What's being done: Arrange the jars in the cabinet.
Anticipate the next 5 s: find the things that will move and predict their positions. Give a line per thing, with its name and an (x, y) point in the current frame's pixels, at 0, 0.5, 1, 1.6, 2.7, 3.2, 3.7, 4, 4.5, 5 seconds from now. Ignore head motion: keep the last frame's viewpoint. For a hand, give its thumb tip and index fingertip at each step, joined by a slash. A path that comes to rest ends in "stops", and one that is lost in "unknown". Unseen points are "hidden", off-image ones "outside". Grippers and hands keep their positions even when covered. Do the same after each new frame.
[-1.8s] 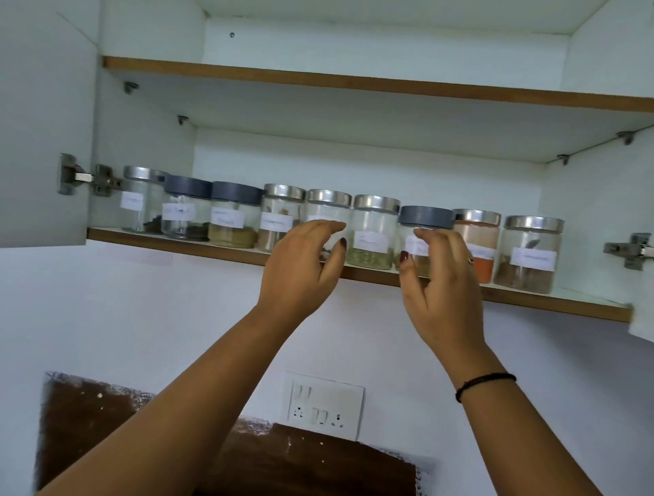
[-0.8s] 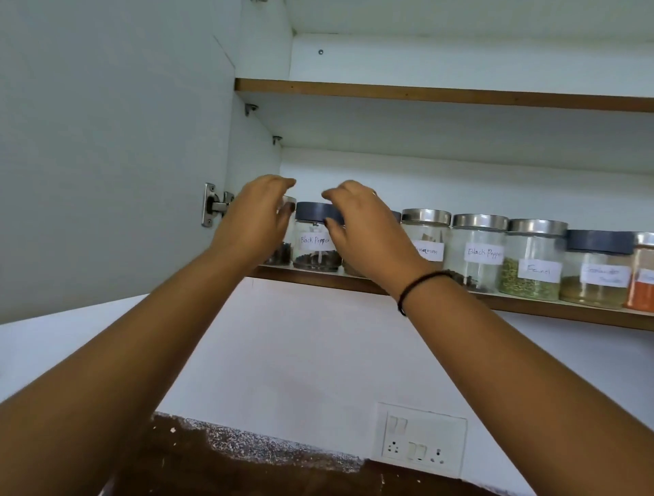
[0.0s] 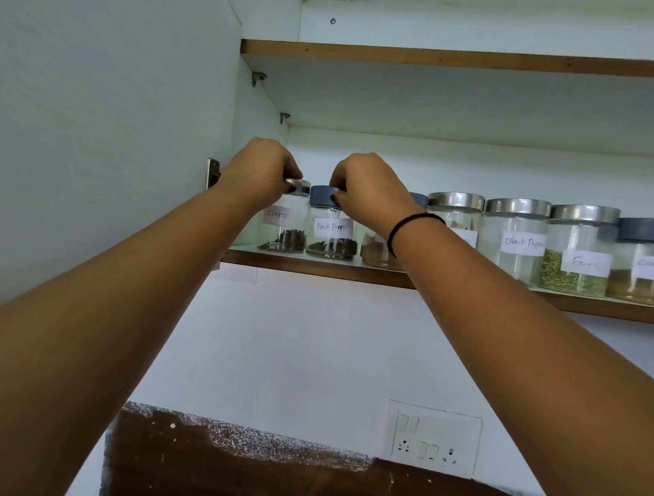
steel-lidded cloves jar: (284, 218) (288, 219) (292, 220) (294, 224) (295, 229) (293, 224) (287, 202) stops
grey-lidded garam masala jar: (386, 243) (386, 243) (386, 243) (386, 243) (386, 243) (386, 243) (386, 243) (386, 243) (386, 243) (396, 231)
left hand: (292, 180)/(297, 167) (301, 188)/(300, 176) (302, 192)/(303, 184) (311, 183)/(296, 203) (305, 195)/(302, 195) (300, 192)/(297, 194) (301, 184)/(301, 181) (304, 184)/(308, 171) (374, 196)/(383, 181) (395, 202)/(388, 202)
right hand: (339, 189)/(338, 188) (342, 197)/(341, 199) (342, 200)/(338, 202) (337, 211)/(331, 206) (338, 230)/(327, 193) (338, 229)/(327, 190) (336, 231)/(329, 188) (330, 205)/(327, 191) (449, 171)/(445, 177) (468, 196)/(460, 194)

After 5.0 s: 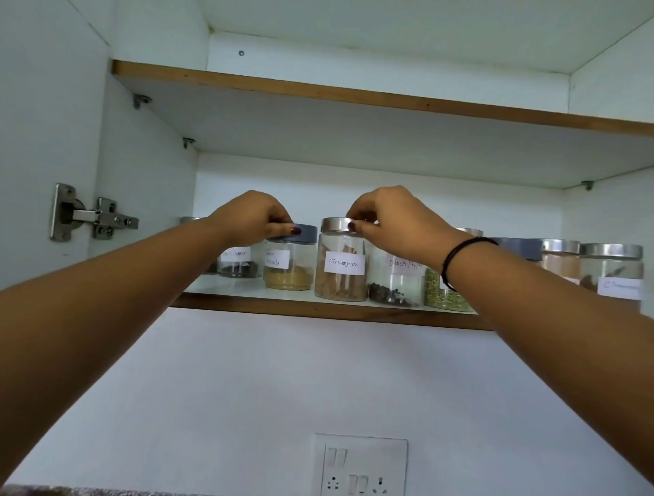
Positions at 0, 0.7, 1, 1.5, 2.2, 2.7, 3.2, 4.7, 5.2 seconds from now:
steel-lidded cinnamon jar: (342, 259) (323, 258) (319, 258) (315, 258) (316, 256) (321, 261) stops
steel-lidded fennel jar: (448, 281) (448, 281) (448, 281) (448, 281) (448, 281) (448, 281) (448, 281) (451, 269) (431, 268)
left hand: (294, 226)/(290, 227) (287, 226)/(286, 222) (288, 228)/(285, 227) (274, 228)/(282, 233) (274, 230)/(284, 228) (279, 228)/(279, 216) (286, 220)/(284, 213) (407, 234)/(411, 219) (390, 237)/(393, 224)
right hand: (352, 220)/(348, 218) (332, 221)/(334, 227) (334, 229)/(331, 234) (327, 238)/(325, 244) (329, 256)/(323, 221) (326, 238)/(327, 216) (321, 222)/(325, 234) (464, 228)/(456, 221) (464, 238)/(447, 244)

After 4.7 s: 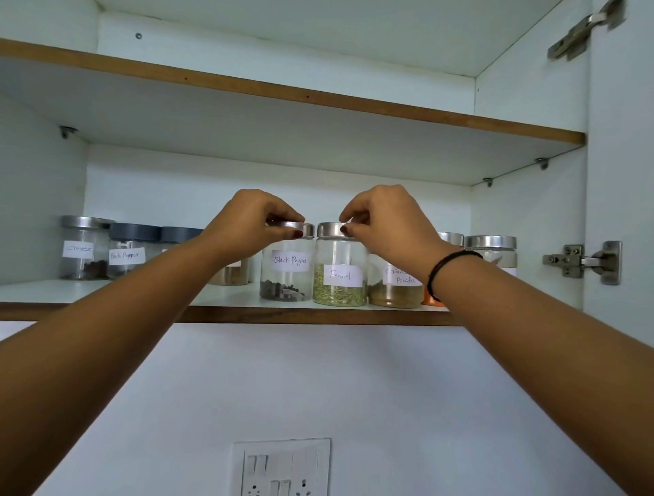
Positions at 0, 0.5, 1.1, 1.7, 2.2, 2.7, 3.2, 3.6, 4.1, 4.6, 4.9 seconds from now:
steel-lidded black pepper jar: (287, 262) (282, 261) (276, 260) (269, 260) (268, 262) (280, 254) stops
steel-lidded fennel jar: (340, 264) (329, 264) (317, 262) (307, 260) (304, 261) (303, 262) (313, 250) stops
left hand: (297, 230)/(303, 214) (286, 234)/(292, 220) (279, 236)/(285, 224) (272, 236)/(277, 225) (266, 232)/(277, 223) (260, 224)/(280, 202) (267, 217)/(285, 193) (326, 214)/(325, 191) (408, 225)/(409, 215) (405, 231)/(396, 245) (407, 230)/(397, 242)
right hand: (347, 222)/(342, 216) (357, 233)/(344, 239) (341, 236)/(332, 241) (328, 245)/(315, 240) (324, 254)/(313, 240) (320, 257)/(313, 235) (299, 232)/(300, 222) (356, 208)/(355, 193) (445, 235)/(442, 237) (440, 244)/(435, 237) (437, 238)/(432, 234)

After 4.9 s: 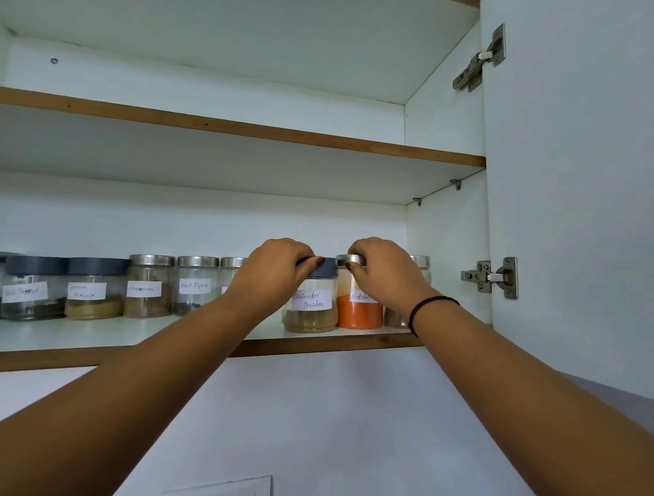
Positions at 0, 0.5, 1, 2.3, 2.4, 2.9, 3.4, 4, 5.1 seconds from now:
grey-lidded coriander powder jar: (311, 295) (311, 294) (307, 294) (289, 291) (288, 291) (284, 290) stops
steel-lidded red chilli powder jar: (360, 291) (359, 292) (357, 291) (334, 290) (333, 290) (326, 289) (318, 288) stops
left hand: (316, 253)/(311, 265) (320, 256)/(313, 262) (318, 255)/(312, 259) (296, 261)/(290, 267) (295, 261)/(289, 267) (292, 262)/(284, 265) (286, 262)/(280, 266) (282, 263)/(278, 266) (280, 263)/(283, 254)
right hand: (350, 259)/(349, 255) (354, 257)/(348, 252) (352, 256)/(347, 251) (324, 255)/(325, 248) (323, 255)/(324, 248) (334, 259)/(320, 256) (325, 259)/(314, 258) (324, 261)/(310, 257) (330, 259)/(327, 258)

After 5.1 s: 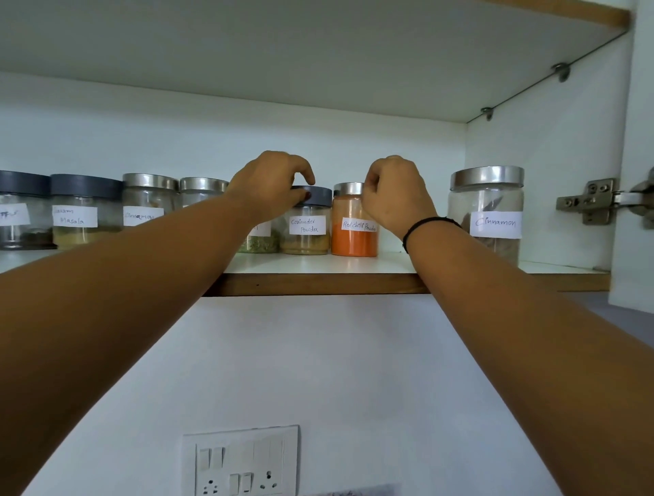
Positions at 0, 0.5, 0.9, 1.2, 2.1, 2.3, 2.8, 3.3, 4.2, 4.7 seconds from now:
grey-lidded coriander powder jar: (307, 221) (308, 220) (307, 221) (308, 220) (310, 220) (310, 219) (310, 220) (311, 219) (337, 215) (337, 215)
left hand: (308, 187)/(312, 177) (301, 193)/(310, 179) (295, 191)/(309, 181) (296, 187)/(310, 176) (298, 185)/(311, 181) (297, 186)/(312, 181) (294, 187)/(308, 184) (295, 187)/(308, 182) (338, 177)/(335, 154) (466, 175)/(455, 161)
right hand: (373, 182)/(369, 181) (371, 195)/(365, 199) (369, 203)/(356, 197) (369, 206)/(356, 199) (361, 197)/(351, 191) (359, 176)/(348, 172) (372, 140)/(360, 137) (502, 147)/(481, 143) (528, 160)/(504, 173) (518, 157)/(506, 172)

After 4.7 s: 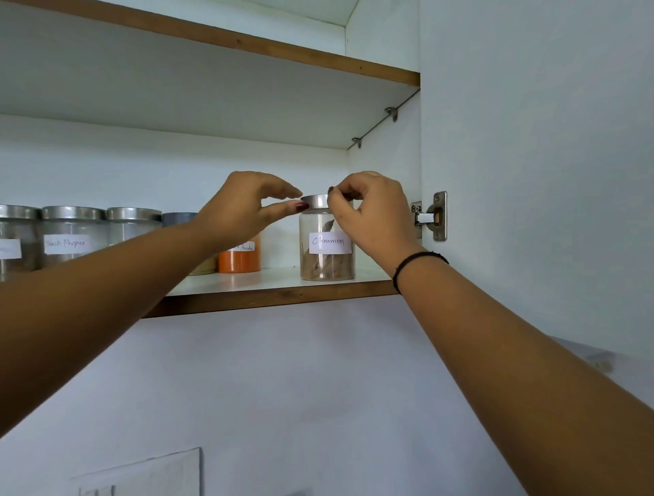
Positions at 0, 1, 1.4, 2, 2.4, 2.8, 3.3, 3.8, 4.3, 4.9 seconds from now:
steel-lidded cinnamon jar: (327, 238) (302, 239) (298, 240) (289, 242) (281, 242) stops
left hand: (302, 202)/(301, 189) (295, 211)/(291, 203) (291, 212)/(283, 207) (287, 210)/(280, 206) (278, 207)/(268, 206) (269, 208)/(269, 205) (258, 216)/(264, 211) (255, 201)/(256, 195) (271, 199)/(268, 186) (221, 150)/(217, 132)
right hand: (336, 187)/(334, 199) (313, 196)/(309, 203) (309, 200)/(305, 205) (301, 205)/(303, 218) (301, 213)/(293, 216) (305, 229)/(296, 221) (308, 237)/(295, 210) (308, 239)/(296, 202) (304, 223)/(297, 198) (269, 218)/(256, 173)

